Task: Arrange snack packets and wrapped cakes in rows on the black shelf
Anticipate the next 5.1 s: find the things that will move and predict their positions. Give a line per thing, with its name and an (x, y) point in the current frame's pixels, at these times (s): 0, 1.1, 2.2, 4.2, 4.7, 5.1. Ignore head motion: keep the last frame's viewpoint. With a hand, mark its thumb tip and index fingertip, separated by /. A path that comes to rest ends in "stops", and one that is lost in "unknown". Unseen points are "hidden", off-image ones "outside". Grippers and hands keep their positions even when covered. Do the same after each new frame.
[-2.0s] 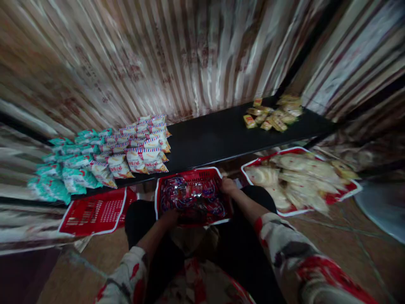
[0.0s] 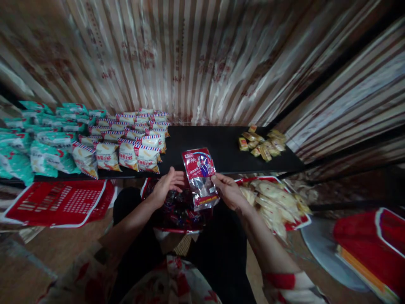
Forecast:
red and silver snack packet: (200, 177) (194, 146) (181, 132) (178, 131) stops
red and silver snack packet: hidden hidden hidden hidden (180, 200) (194, 201)
left hand: (173, 167)/(185, 176) (186, 134)/(184, 132) (184, 132)/(183, 129) (176, 201)/(178, 198) (171, 208)/(174, 210) (174, 200)/(175, 202)
right hand: (211, 177)/(209, 182) (190, 134)/(190, 135) (184, 127)/(182, 125) unknown

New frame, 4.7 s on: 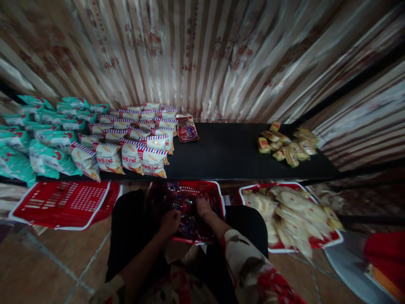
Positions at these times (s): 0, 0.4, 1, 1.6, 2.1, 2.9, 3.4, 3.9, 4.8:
red and silver snack packet: (188, 205) (205, 212) (200, 212) (201, 172) (201, 139) (192, 140) (193, 143) (193, 142) (191, 137)
left hand: (178, 216)/(182, 219) (182, 209)/(183, 210) (191, 205)/(186, 203) (195, 168)/(187, 159) unknown
right hand: (198, 206)/(194, 201) (211, 211)/(209, 213) (206, 212)/(201, 200) (210, 160)/(209, 155) (205, 135)/(206, 129) (197, 136)/(195, 133) (184, 123)/(182, 120) (187, 123)/(186, 119) (205, 147)/(203, 143)

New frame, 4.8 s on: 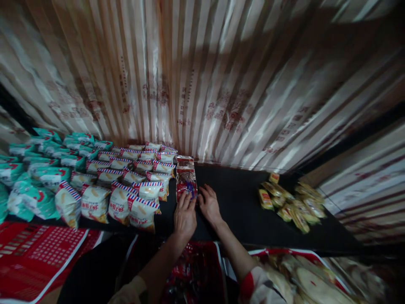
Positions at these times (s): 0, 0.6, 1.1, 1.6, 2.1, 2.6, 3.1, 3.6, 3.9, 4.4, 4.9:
red and silver snack packet: hidden hidden hidden (169, 297) (194, 302) (207, 230) (202, 197) (187, 166) (185, 165) stops
left hand: (192, 208)/(197, 199) outside/(162, 297) (156, 295)/(162, 284) (156, 258)/(162, 267) (184, 281)/(183, 254) (192, 247)/(192, 247) (191, 200)/(188, 193) (191, 188)/(191, 177) (189, 190)/(189, 177) stops
right hand: (201, 195)/(198, 188) outside (178, 275)/(169, 264) (187, 279)/(177, 278) (218, 292)/(204, 286) (217, 248)/(212, 248) (207, 197)/(207, 197) (192, 167)/(191, 164) (192, 167)/(194, 159) (183, 166)/(183, 161) (182, 166)/(182, 162)

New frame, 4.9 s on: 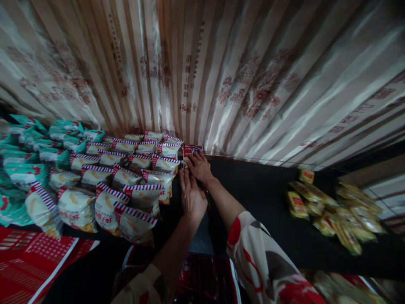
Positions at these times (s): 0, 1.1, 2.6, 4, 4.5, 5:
red and silver snack packet: hidden (195, 186) (193, 200) (187, 207) stops
red and silver snack packet: hidden hidden hidden hidden (173, 287) outside
left hand: (197, 190)/(195, 175) (205, 202)/(202, 188) (199, 219)/(200, 204) (174, 298)/(184, 292) outside/(163, 302) unknown
right hand: (187, 161)/(188, 156) (189, 158)/(192, 154) (188, 163)/(189, 156) outside/(174, 296) (188, 294)/(182, 292) outside

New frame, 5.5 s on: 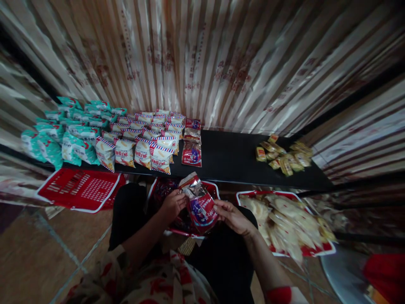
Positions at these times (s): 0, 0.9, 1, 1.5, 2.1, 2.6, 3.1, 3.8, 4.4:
red and silver snack packet: (199, 203) (210, 190) (210, 186) (205, 164) (202, 161) (196, 156) (194, 157) stops
left hand: (186, 194)/(184, 191) (205, 175)/(201, 172) (204, 175)/(200, 172) (208, 167)/(204, 159) (198, 155)/(200, 156) (190, 164)/(185, 153) (188, 165)/(186, 156) (188, 169)/(188, 162) (188, 171)/(188, 163)
right hand: (214, 208)/(209, 209) (213, 182)/(210, 180) (212, 178)/(210, 177) (210, 159)/(204, 159) (206, 147)/(208, 150) (200, 143)/(201, 144) (200, 147)/(203, 142) (199, 150)/(197, 148) (195, 157)/(194, 151)

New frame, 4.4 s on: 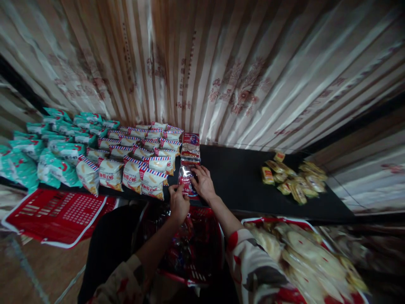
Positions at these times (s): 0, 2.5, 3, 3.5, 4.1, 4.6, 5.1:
red and silver snack packet: hidden hidden hidden (178, 245) (196, 248) (199, 178) (193, 157)
left hand: (183, 197)/(184, 185) (164, 243)/(166, 240) (164, 242)/(169, 235) unknown
right hand: (192, 178)/(191, 171) (183, 242)/(177, 230) (185, 240)/(182, 242) (188, 256)/(191, 265) (208, 258)/(206, 245) (204, 175)/(206, 175) (199, 153)/(198, 155)

